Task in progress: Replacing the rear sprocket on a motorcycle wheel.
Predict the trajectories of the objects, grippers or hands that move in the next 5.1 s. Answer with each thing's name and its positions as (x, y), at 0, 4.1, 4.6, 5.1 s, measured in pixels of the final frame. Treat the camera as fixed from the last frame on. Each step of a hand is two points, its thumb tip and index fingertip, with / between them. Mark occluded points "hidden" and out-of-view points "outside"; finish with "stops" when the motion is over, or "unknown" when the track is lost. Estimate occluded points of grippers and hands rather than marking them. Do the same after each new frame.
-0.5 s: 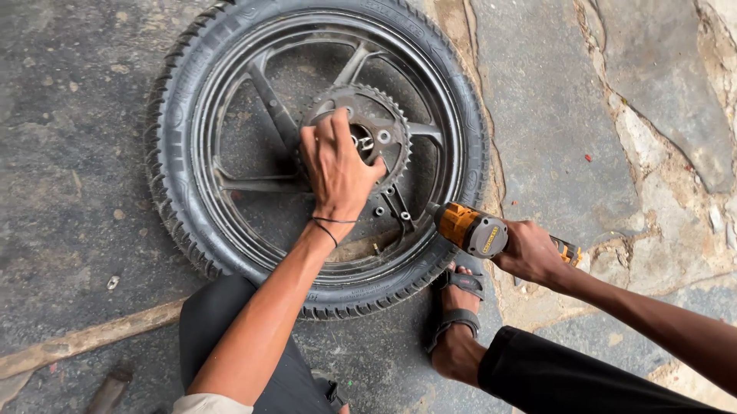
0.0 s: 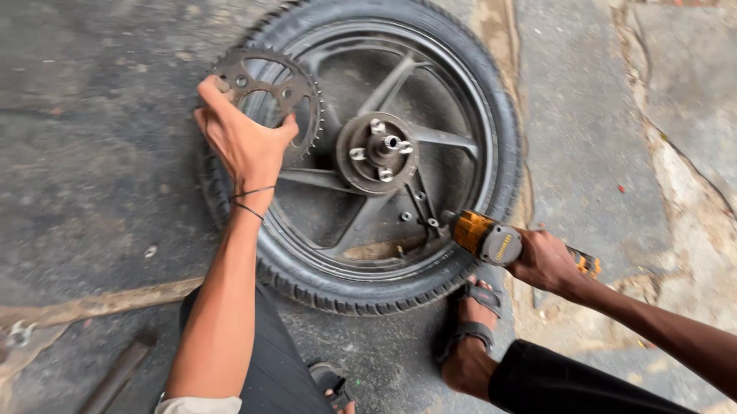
dark metal sprocket: (265, 106) (64, 174) (71, 55) (71, 55)
orange cordless impact wrench: (497, 243) hidden hidden (432, 252)
left hand: (294, 114)/(226, 80) (9, 248)/outside (213, 165)/(153, 154) (232, 141)/(196, 143)

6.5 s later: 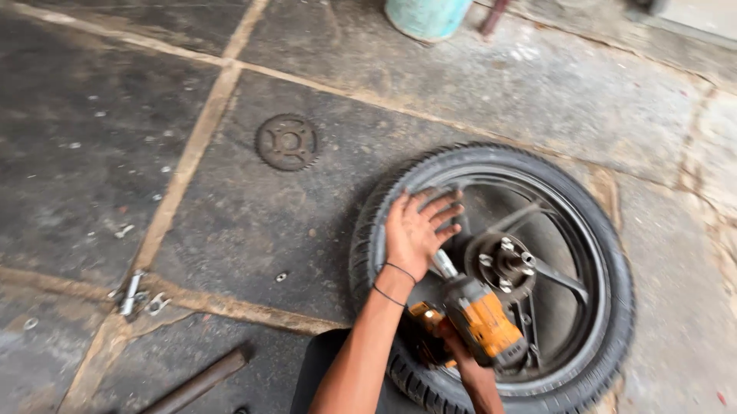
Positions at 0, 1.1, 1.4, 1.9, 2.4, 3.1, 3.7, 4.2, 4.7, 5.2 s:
orange cordless impact wrench: (474, 322) (441, 310) (496, 350) (602, 362) outside outside (731, 393) outside outside outside
left hand: (406, 190)/(438, 190) (521, 234)/(503, 216) (619, 337)/(567, 290) outside/(723, 230) (670, 309)/(609, 272) (629, 409)/(588, 377) (606, 372)/(586, 374) (624, 398)/(592, 370) outside/(610, 371) outside/(605, 369)
right hand: (446, 327)/(445, 323) (420, 329)/(430, 312) (468, 361)/(476, 341) (557, 350)/(548, 341) outside/(736, 377) outside/(669, 382) outside/(656, 391) outside/(643, 401) outside outside

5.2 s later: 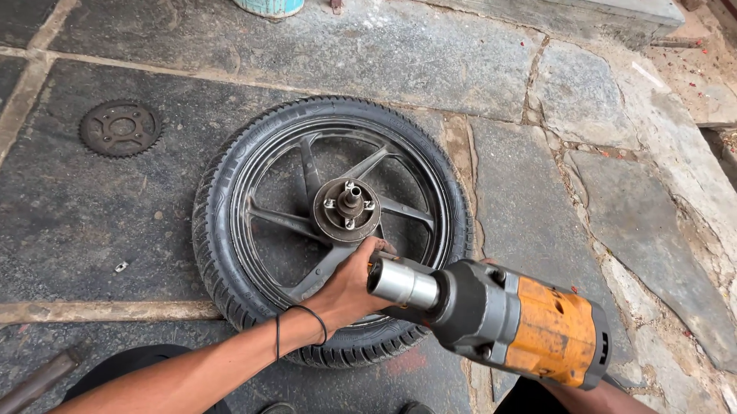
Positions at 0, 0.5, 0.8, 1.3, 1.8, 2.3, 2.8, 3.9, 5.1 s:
orange cordless impact wrench: (509, 322) (510, 313) (508, 305) (508, 283) (507, 276) (507, 281) (504, 289) (505, 292) (502, 286)
right hand: (398, 350)/(401, 322) (423, 320)/(423, 298) (431, 319)/(434, 294) (445, 312)/(452, 266) (443, 306)/(441, 280) (429, 311)/(431, 291) (438, 317)/(445, 284) (434, 317)/(434, 283) (429, 312)/(424, 287)

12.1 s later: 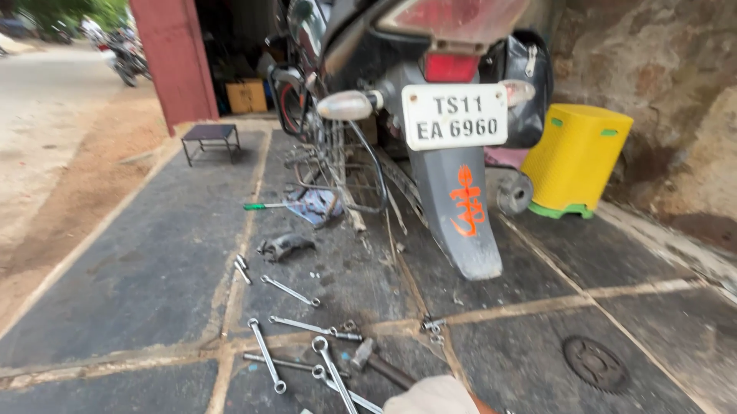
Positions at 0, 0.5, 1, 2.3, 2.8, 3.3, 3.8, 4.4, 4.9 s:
tan cardboard box with labels: hidden hidden hidden outside outside (705, 250) outside outside outside

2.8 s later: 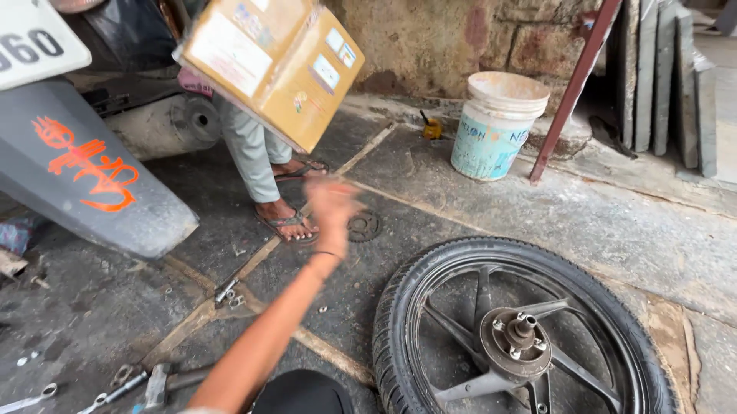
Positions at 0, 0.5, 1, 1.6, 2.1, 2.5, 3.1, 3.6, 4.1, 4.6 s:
tan cardboard box with labels: (274, 67) (286, 147) (422, 377) outside outside outside outside outside outside outside
left hand: (355, 201)/(347, 190) (248, 111)/(231, 109) (397, 375)/(394, 373) (430, 409)/outside (435, 382)/(410, 406) outside/(456, 367) outside/(452, 383) outside/(450, 387) outside/(448, 377) outside/(443, 370)

